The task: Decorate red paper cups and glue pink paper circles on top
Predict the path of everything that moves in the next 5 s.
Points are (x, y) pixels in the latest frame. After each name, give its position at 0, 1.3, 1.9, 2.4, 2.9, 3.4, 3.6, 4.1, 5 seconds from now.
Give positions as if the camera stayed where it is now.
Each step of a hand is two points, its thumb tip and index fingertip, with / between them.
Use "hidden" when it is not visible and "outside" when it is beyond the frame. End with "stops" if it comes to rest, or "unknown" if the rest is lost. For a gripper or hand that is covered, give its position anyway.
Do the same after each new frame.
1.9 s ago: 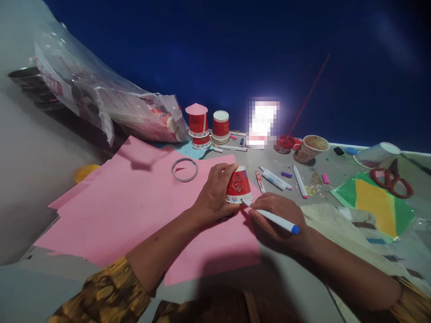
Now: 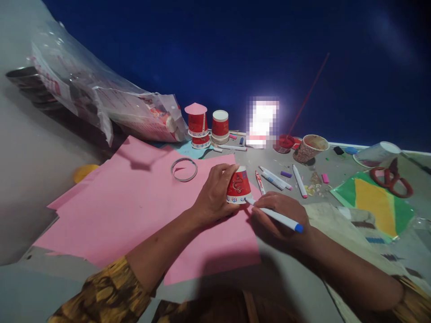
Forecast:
white marker with blue end: (274, 214) (284, 215) (279, 213) (281, 215) (276, 216) (282, 217) (280, 218) (278, 216) (276, 230)
left hand: (247, 203)/(242, 166) (237, 200)/(239, 165) (238, 200)/(239, 167) (236, 202)/(240, 166) (235, 201)/(240, 166) (236, 201)/(239, 166) (240, 202)/(239, 166) (235, 202)/(241, 167) (232, 192)/(234, 161)
right hand: (253, 209)/(251, 214) (263, 208)/(259, 208) (260, 207)/(258, 209) (261, 210)/(259, 211) (258, 211)/(256, 212) (261, 210)/(257, 214) (259, 212)/(257, 217) (259, 210)/(256, 212) (255, 222)/(255, 224)

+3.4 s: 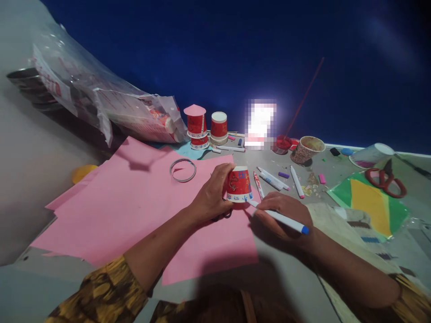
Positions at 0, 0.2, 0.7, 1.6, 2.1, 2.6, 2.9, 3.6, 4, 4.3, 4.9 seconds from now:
red paper cup with patterned white rim: (238, 184) (239, 184) (239, 185) (235, 179) (227, 169) (229, 171) (228, 170) (231, 176) stops
white marker with blue end: (279, 216) (277, 217) (275, 216) (273, 230) (249, 224) stops
white pen with red-stained tip: (258, 185) (258, 185) (258, 185) (258, 185) (258, 185) (258, 185) (265, 200) (306, 197) (285, 198) (277, 199) (273, 199)
left hand: (234, 201)/(237, 166) (238, 203)/(238, 166) (233, 202)/(239, 167) (230, 192)/(232, 162) (229, 186)/(219, 154) (235, 187)/(222, 154) (236, 186)/(222, 154) (237, 193)/(229, 159) stops
right hand: (258, 210)/(255, 213) (256, 212)/(254, 217) (256, 209)/(253, 211) (252, 222)/(253, 223) (255, 213)/(253, 214) (260, 199)/(259, 203) (255, 202)/(254, 205) (276, 194)/(274, 195) (265, 197)/(261, 197) (260, 199)/(256, 200) (259, 199)/(254, 200)

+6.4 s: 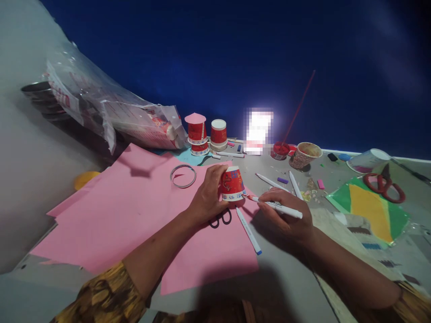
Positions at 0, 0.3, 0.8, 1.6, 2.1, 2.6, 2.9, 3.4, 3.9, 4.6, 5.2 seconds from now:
white pen with red-stained tip: (274, 205) (273, 208) (274, 206) (276, 210) (269, 210) (271, 210) (278, 210) (281, 208) (268, 216) (269, 214) (266, 223)
right hand: (262, 203)/(258, 205) (260, 205)/(256, 207) (262, 203)/(258, 205) (261, 205)/(256, 208) (256, 207)/(251, 209) (257, 206)/(253, 209) (263, 206)/(260, 208) (267, 206)/(265, 206) (255, 214)/(251, 213) (255, 212)/(250, 212) (252, 220)/(246, 220)

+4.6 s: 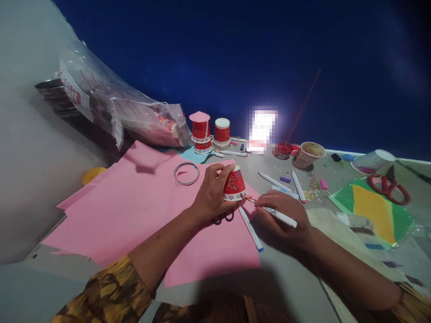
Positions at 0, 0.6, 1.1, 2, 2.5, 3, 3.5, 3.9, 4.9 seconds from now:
red paper cup with patterned white rim: (234, 184) (235, 184) (235, 184) (235, 184) (234, 183) (234, 182) (236, 183) (236, 182) (257, 189)
white pen with red-stained tip: (271, 211) (268, 219) (266, 217) (269, 221) (273, 219) (279, 217) (273, 216) (281, 215) (278, 181)
left hand: (243, 199)/(237, 166) (235, 199)/(236, 166) (239, 200)/(236, 166) (241, 201)/(237, 167) (240, 199)/(236, 165) (242, 199)/(235, 164) (243, 201)/(236, 166) (241, 200)/(235, 165) (252, 218)/(251, 171)
right hand: (258, 209)/(253, 209) (255, 216)/(249, 216) (254, 214)/(249, 214) (256, 216)/(252, 217) (260, 216)/(256, 217) (263, 212)/(260, 214) (259, 212)/(256, 215) (265, 211)/(259, 209) (265, 216)/(268, 170)

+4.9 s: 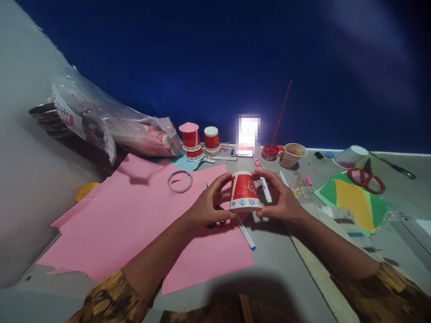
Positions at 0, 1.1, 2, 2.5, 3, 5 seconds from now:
red paper cup with patterned white rim: (244, 191) (241, 195) (227, 191) (222, 186) (219, 180) (217, 179)
white pen with red-stained tip: (263, 182) (258, 185) (272, 189) (253, 193) (250, 194) (246, 198)
left hand: (240, 219)/(239, 175) (242, 220)/(237, 181) (223, 208)/(227, 175) (219, 202)/(219, 171) (215, 196)/(213, 166) (218, 194)/(211, 164)
right hand: (254, 216)/(254, 173) (251, 221)/(250, 178) (265, 194)/(258, 185) (252, 198)/(242, 190) (256, 201)/(240, 192) unknown

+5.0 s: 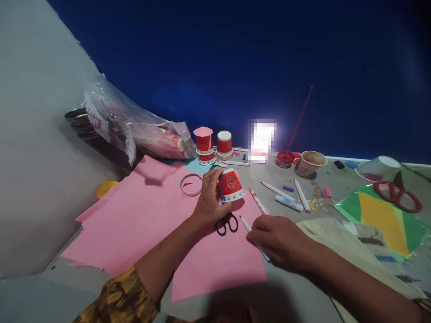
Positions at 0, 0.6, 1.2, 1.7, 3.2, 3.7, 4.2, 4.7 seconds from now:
red paper cup with patterned white rim: (230, 185) (230, 185) (224, 179) (228, 182) (229, 196) stops
long red paintbrush: (300, 120) (300, 120) (299, 123) (360, 149) (293, 175) (299, 173) (305, 172) (304, 172)
left hand: (230, 201)/(225, 170) (233, 199)/(223, 169) (230, 191)/(216, 165) (237, 194)/(220, 168) (244, 212)/(236, 184) (244, 212)/(236, 184) (243, 212)/(236, 181) (244, 214)/(237, 180)

